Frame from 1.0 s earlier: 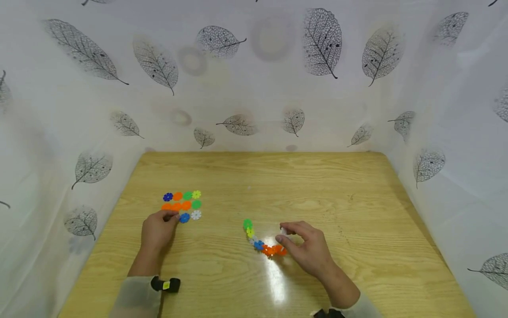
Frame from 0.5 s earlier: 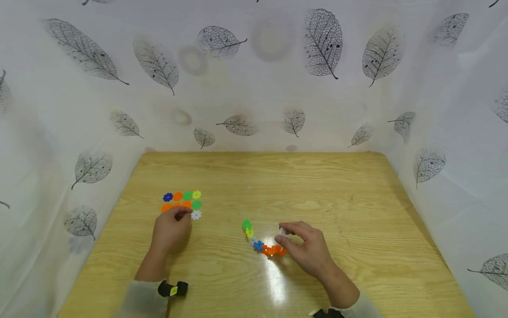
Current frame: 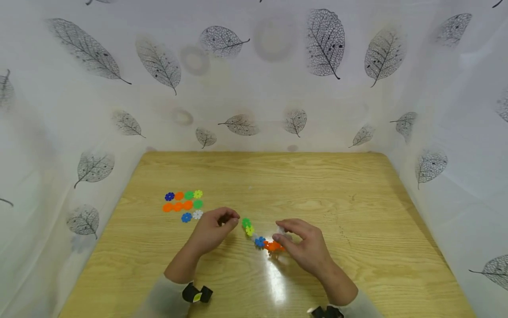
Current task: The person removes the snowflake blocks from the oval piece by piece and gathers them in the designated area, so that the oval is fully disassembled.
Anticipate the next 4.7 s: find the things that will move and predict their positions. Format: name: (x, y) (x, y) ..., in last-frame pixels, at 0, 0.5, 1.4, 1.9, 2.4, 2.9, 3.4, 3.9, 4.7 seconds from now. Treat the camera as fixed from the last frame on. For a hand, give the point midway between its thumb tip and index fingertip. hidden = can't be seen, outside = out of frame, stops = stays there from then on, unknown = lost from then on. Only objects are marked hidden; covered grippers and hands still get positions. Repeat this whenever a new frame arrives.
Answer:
white snowflake block: (280, 231) (274, 231) (271, 227) (250, 208) (218, 207) (178, 213) stops
left hand: (237, 221) (272, 232) (268, 227) (246, 209) (213, 208) (173, 214) (168, 216) (168, 216) (230, 211)
right hand: (275, 233) (271, 232) (277, 234) (282, 234) (282, 228) stops

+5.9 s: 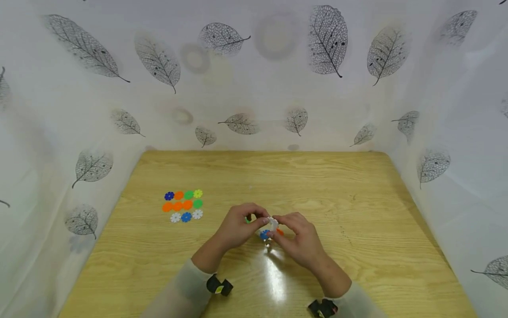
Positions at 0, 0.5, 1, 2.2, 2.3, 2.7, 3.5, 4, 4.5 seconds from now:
white snowflake block: (271, 220) (240, 207) (211, 195) (164, 216) stops
white snowflake block: hidden (272, 225) (278, 225) (281, 226) (281, 226) (281, 225) (282, 226) (278, 225) (273, 227)

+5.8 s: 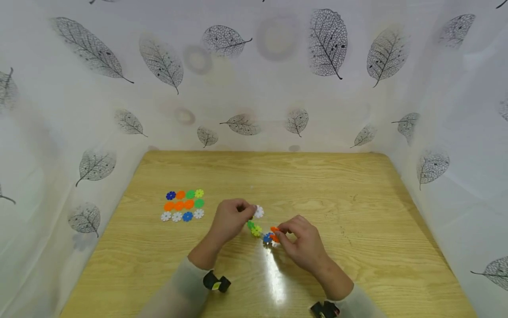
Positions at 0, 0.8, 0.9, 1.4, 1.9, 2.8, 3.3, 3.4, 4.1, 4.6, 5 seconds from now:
white snowflake block: (258, 211) (220, 211) (215, 214) (197, 223) stops
orange snowflake block: (275, 230) (277, 228) (277, 228) (277, 228) (277, 228) (275, 227) (273, 227) (273, 227) (271, 224) (247, 204) (227, 207)
left hand: (254, 213) (217, 211) (212, 213) (194, 223) (193, 226) (234, 220) (267, 224) (270, 226) (268, 223) (242, 203) (222, 206)

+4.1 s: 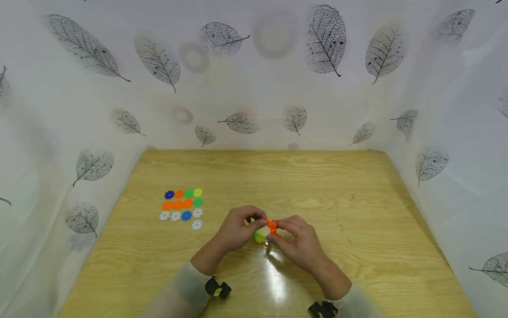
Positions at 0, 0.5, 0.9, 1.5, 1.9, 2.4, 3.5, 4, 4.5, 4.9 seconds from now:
orange snowflake block: (270, 223) (245, 203) (226, 206) (193, 209) (186, 223) stops
left hand: (266, 222) (241, 202) (221, 205) (188, 208) (181, 221) (181, 225) (182, 226) (203, 217) (249, 226) (267, 230)

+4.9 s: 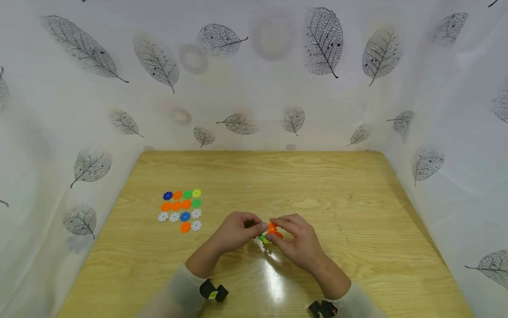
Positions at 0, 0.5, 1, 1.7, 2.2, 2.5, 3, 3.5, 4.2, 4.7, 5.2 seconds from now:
multicolored chain of snowflake blocks: (267, 238) (266, 239) (267, 239) (267, 238) (266, 238) (266, 238) (266, 237) (277, 236) stops
orange snowflake block: (272, 228) (270, 229) (268, 226) (265, 226) (264, 226) (264, 225) (263, 224) (233, 203) (217, 204) (207, 210) (198, 217)
left hand: (266, 230) (266, 231) (262, 229) (259, 227) (258, 226) (258, 225) (257, 225) (230, 200) (211, 204) (202, 213) (192, 219)
right hand: (268, 230) (266, 232) (270, 233) (271, 234) (270, 234) (269, 234) (268, 233) (280, 227) (282, 229) stops

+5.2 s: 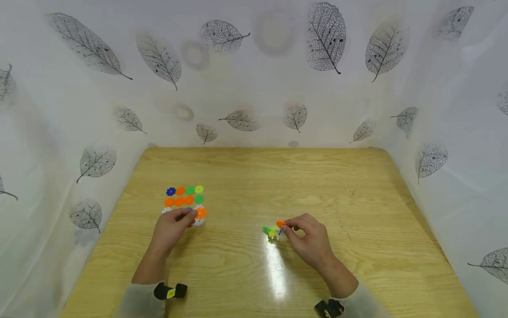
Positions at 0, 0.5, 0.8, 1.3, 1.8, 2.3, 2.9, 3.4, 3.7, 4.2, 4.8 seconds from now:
orange snowflake block: (200, 212) (186, 218) (179, 220) (177, 222) stops
left hand: (195, 215) (181, 218) (175, 220) (171, 221) (169, 224) (170, 224) (180, 218) (206, 213) (222, 215) (244, 220) (266, 224)

